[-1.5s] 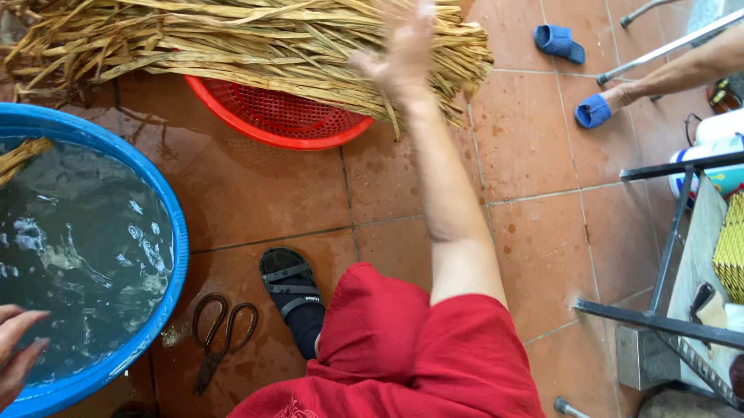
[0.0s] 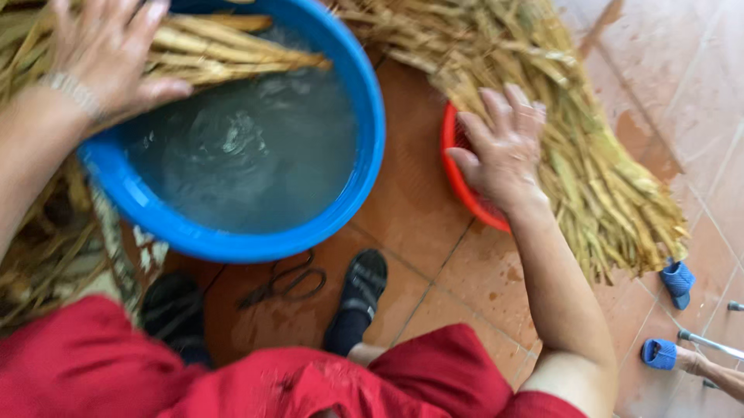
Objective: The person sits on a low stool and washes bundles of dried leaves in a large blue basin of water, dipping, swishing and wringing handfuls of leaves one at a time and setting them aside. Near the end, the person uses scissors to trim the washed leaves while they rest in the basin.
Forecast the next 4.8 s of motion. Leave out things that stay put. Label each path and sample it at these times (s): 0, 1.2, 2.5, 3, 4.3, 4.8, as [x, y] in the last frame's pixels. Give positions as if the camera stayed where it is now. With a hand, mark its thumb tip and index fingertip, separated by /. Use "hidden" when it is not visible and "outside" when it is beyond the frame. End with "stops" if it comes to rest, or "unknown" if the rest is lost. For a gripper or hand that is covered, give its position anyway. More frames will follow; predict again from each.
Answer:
handful of dried leaves: [198, 52] [209, 127] [152, 106] stops
few long dried leaf strips: hidden hidden [276, 113] [303, 135] [281, 132] [313, 129]
left hand: [188, 93]/[162, 14] [160, 127]/[169, 110] [280, 120]/[284, 131] [289, 151]/[275, 154] [173, 163]/[180, 159] [198, 175]/[192, 171]
right hand: [454, 155]/[465, 120] [285, 124]/[277, 120] [287, 112]/[263, 97] [358, 82]/[349, 89] [413, 81]/[408, 81] [351, 80]/[343, 78]

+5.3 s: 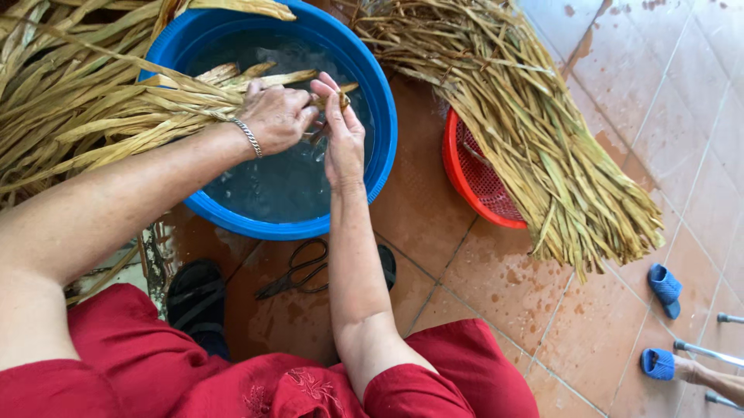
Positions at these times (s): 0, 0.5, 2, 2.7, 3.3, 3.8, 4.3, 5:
few long dried leaf strips: [323, 114] [324, 151] [294, 153] [336, 138] [331, 158] [280, 197] [282, 203] [315, 161]
left hand: [314, 112]/[305, 108] [293, 161]/[279, 163] [277, 143]/[274, 138] [322, 145]/[309, 150] [261, 164]/[260, 159] [280, 131]/[281, 66] [287, 161]/[288, 83] [225, 165]/[223, 169]
right hand: [339, 99]/[321, 89] [392, 115]/[382, 122] [330, 119]/[318, 115] [379, 113]/[369, 115] [443, 109]/[430, 107] [321, 113]/[316, 105] [321, 113]/[313, 111] [415, 110]/[403, 103]

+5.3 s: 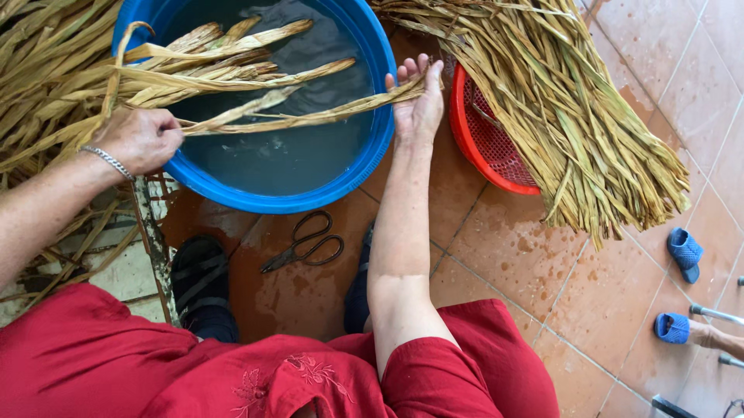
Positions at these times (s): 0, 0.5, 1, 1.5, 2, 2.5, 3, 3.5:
black metal scissors: [300, 246] [300, 246] [300, 246] [292, 253] [312, 256] [219, 160] [211, 152] [275, 121]
few long dried leaf strips: [302, 117] [290, 121] [206, 131] [276, 125] [288, 124] [294, 122] [301, 122] [309, 119]
left hand: [176, 135]/[178, 137] [169, 92]/[170, 97] [196, 118]/[203, 117] [152, 141]/[165, 130] [173, 136]/[160, 101] [159, 104]/[162, 96] [174, 119]/[168, 105] [189, 108]/[180, 91]
right hand: [442, 71]/[426, 61] [408, 59]/[408, 55] [346, 173]/[348, 160] [303, 249]/[301, 244] [315, 273]/[300, 251] [228, 143]/[194, 162] [213, 136]/[188, 164] [284, 107]/[244, 112]

